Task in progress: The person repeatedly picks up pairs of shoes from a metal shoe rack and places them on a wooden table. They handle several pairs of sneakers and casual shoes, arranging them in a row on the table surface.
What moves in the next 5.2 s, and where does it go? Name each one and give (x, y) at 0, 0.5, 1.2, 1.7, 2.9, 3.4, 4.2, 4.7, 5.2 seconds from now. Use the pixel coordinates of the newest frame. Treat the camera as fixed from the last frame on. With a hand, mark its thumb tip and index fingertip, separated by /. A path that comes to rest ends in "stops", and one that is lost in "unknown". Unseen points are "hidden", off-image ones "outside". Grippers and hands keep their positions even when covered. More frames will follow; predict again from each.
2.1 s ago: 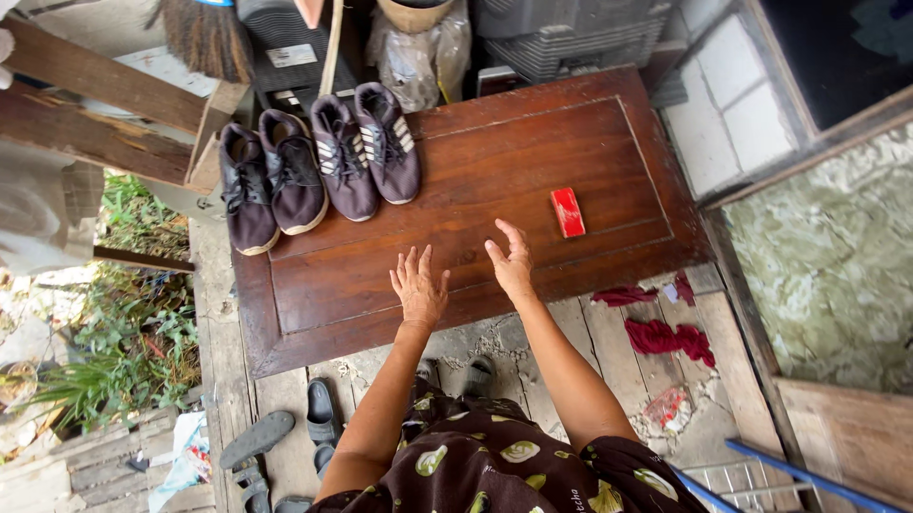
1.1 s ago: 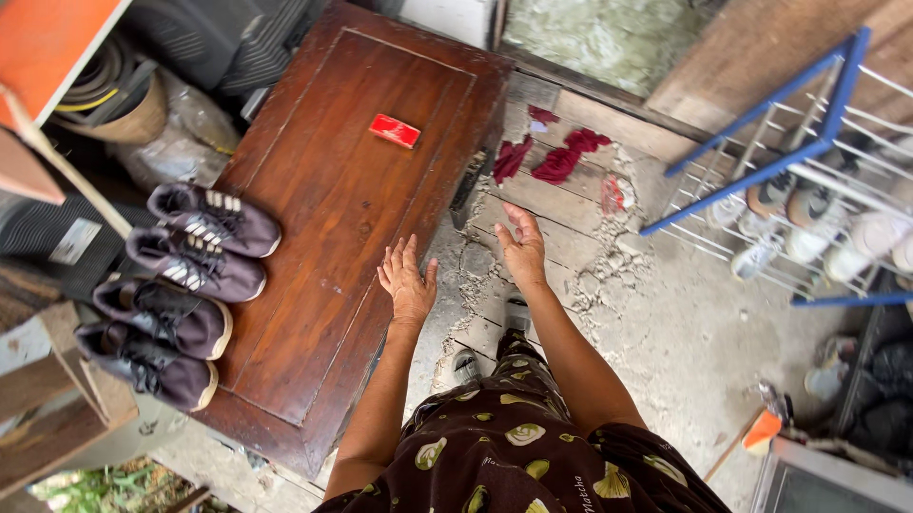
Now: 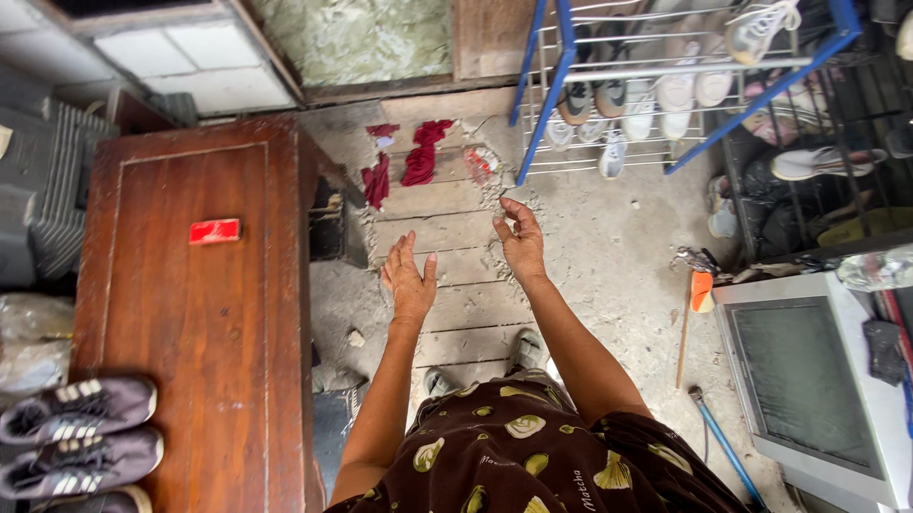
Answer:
gray Nike sneaker with black laces: (575, 80) (575, 80) (575, 80) (575, 80) (575, 80) outside (668, 30) (722, 31) (751, 45)
gray Nike sneaker with black laces: (611, 74) (611, 74) (611, 74) (611, 74) (611, 74) outside (716, 24) (779, 28) (827, 33)
left hand: (435, 257)/(410, 232) (537, 204)/(514, 178) (601, 168)/(583, 141) (598, 121)/(583, 91) (591, 104)/(573, 85) (585, 104)/(569, 97) (593, 136)/(576, 125) (613, 149)/(597, 134) (620, 164)/(602, 147)
right hand: (495, 220)/(502, 203) (598, 176)/(606, 159) (654, 152)/(665, 138) (644, 116)/(658, 102) (624, 86)/(649, 74) (620, 88)/(637, 80) (628, 133)/(638, 135) (655, 149)/(664, 152) (668, 163)/(678, 160)

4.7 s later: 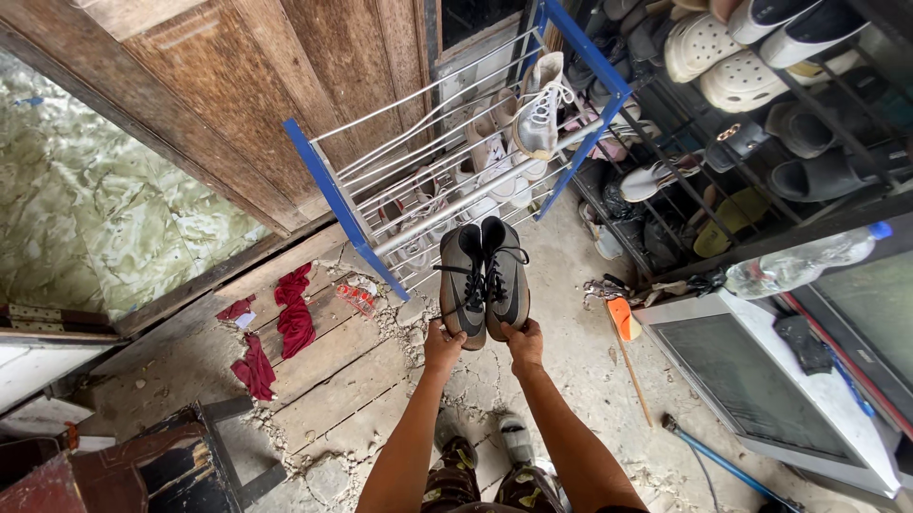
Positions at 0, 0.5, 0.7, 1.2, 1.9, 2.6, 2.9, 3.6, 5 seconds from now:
gray Nike sneaker with black laces: (462, 285) (457, 302) (436, 321) (358, 402) outside outside outside outside outside
gray Nike sneaker with black laces: (504, 278) (505, 287) (483, 295) (398, 358) outside outside outside outside outside
left hand: (465, 334)/(447, 321) (467, 362)/(447, 346) (458, 385)/(432, 372) (402, 464)/(370, 458) outside outside outside outside outside
right hand: (503, 322)/(516, 316) (512, 345)/(525, 331) (501, 356)/(510, 338) (439, 417)/(448, 369) outside outside outside outside outside

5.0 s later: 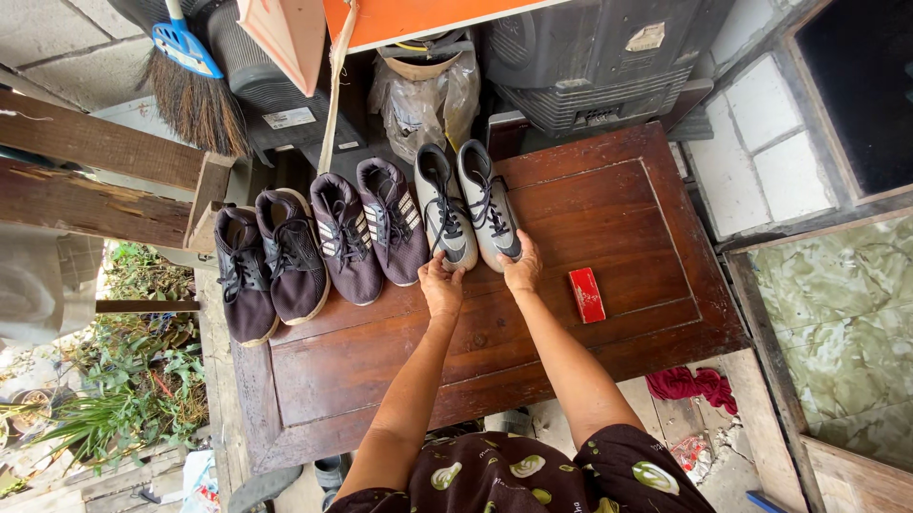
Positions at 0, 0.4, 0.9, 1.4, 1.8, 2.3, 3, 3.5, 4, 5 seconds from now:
gray Nike sneaker with black laces: (445, 208) (443, 204) (445, 187) (445, 187) (445, 187) (445, 187) (445, 187) (445, 187) hidden hidden
gray Nike sneaker with black laces: (488, 205) (486, 198) (484, 181) stops
left hand: (462, 271)/(443, 253) (454, 270)/(441, 250) (463, 281)/(444, 261) (507, 328)/(489, 306) (553, 364)/(540, 336) (587, 411)/(583, 382) (662, 510)/(669, 483) outside outside outside
right hand: (498, 255)/(519, 227) (497, 254)/(514, 225) (505, 263)/(518, 239) (570, 311)/(581, 294) (623, 363)/(637, 348) (656, 443)/(677, 436) outside outside outside outside

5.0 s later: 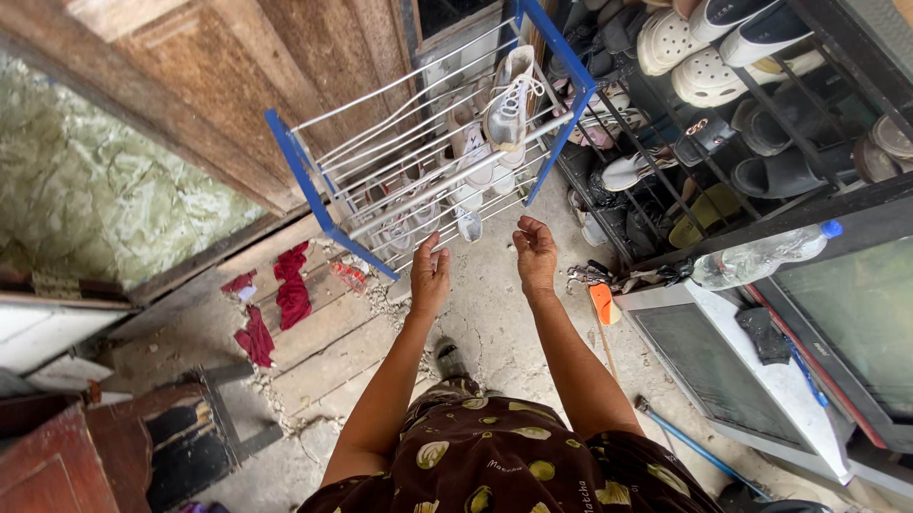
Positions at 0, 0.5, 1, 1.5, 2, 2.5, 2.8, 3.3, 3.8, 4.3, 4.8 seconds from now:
white and gray knit sneaker: (511, 100) (511, 100) (511, 100) (522, 116) (518, 127) (463, 149) (432, 167) (383, 209) (362, 291) (301, 389) outside
left hand: (446, 252)/(436, 234) (456, 217)/(447, 201) (467, 175)/(454, 163) (497, 170)/(481, 159) (497, 180)/(483, 161) (456, 211)/(439, 191) (433, 230)/(413, 211) (404, 269)/(381, 253) (398, 337)/(369, 327) (362, 412)/(331, 409) (270, 508)/(240, 509)
right hand: (517, 234)/(521, 222) (521, 205)/(528, 193) (516, 168)/(526, 152) (518, 167)/(529, 149) (521, 178)/(527, 158) (482, 201)/(487, 177) (460, 217)/(465, 192) (430, 248)/(427, 221) (416, 309)/(405, 281) (373, 380)/(358, 352) (281, 466)/(261, 440)

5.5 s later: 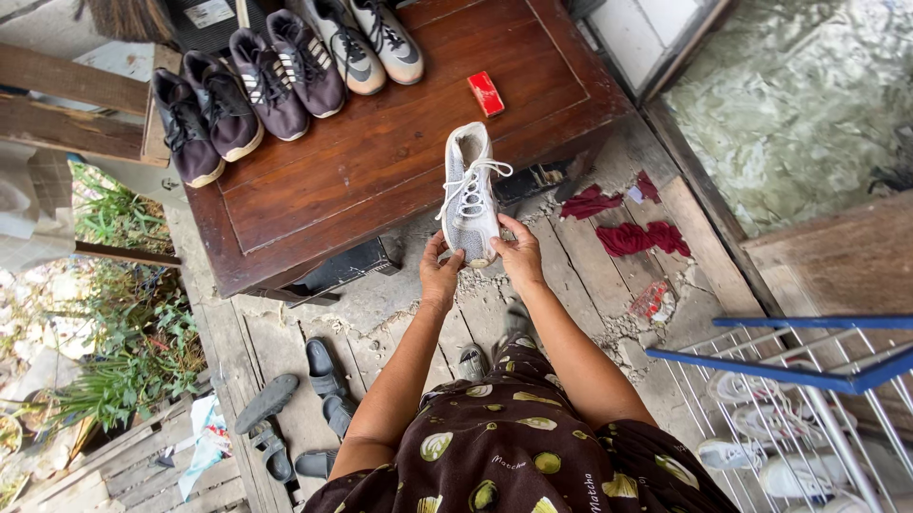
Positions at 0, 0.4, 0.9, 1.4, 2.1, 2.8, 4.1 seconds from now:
white and gray knit sneaker: (469, 194) (445, 177) (428, 166) (427, 159) (425, 133) stops
left hand: (462, 251)/(447, 231) (443, 226)/(425, 212) (429, 213)/(411, 199) (416, 211)/(403, 200) (434, 234)/(432, 220) (532, 259)/(533, 243) (687, 334)/(695, 322)
right hand: (490, 240)/(498, 216) (468, 212)/(471, 190) (458, 194)/(459, 174) (448, 188)/(450, 171) (491, 219)/(497, 203) (596, 271)/(605, 257) (751, 386)/(767, 381)

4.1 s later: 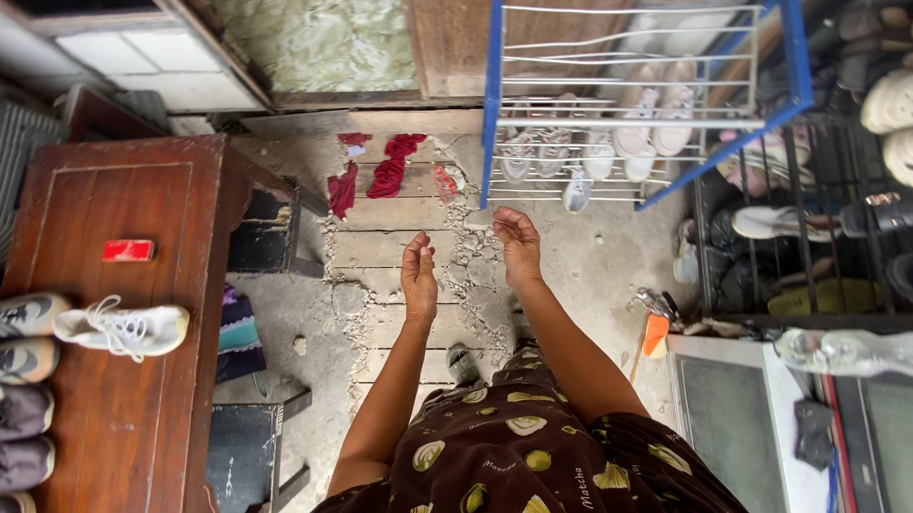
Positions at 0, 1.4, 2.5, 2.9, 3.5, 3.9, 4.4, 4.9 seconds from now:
pale pink canvas sneaker: (638, 114) (638, 114) (638, 114) (638, 114) (637, 76) (637, 77) (643, 109) (648, 140)
pale pink canvas sneaker: (675, 110) (675, 110) (675, 110) (675, 110) (679, 71) (675, 74) (687, 109) (696, 142)
left hand: (425, 249)/(424, 234) (624, 187)/(622, 173) (628, 158)/(627, 149) (623, 150)/(618, 137) (624, 121)/(612, 104) (625, 116)/(610, 98) (637, 139)/(614, 127) (642, 164)/(618, 150)
right hand: (496, 226)/(498, 213) (696, 170)/(704, 157) (681, 158)/(687, 148) (676, 142)/(684, 132) (669, 121)/(695, 109) (665, 115)/(675, 114) (677, 141)/(692, 142) (685, 168)/(701, 174)

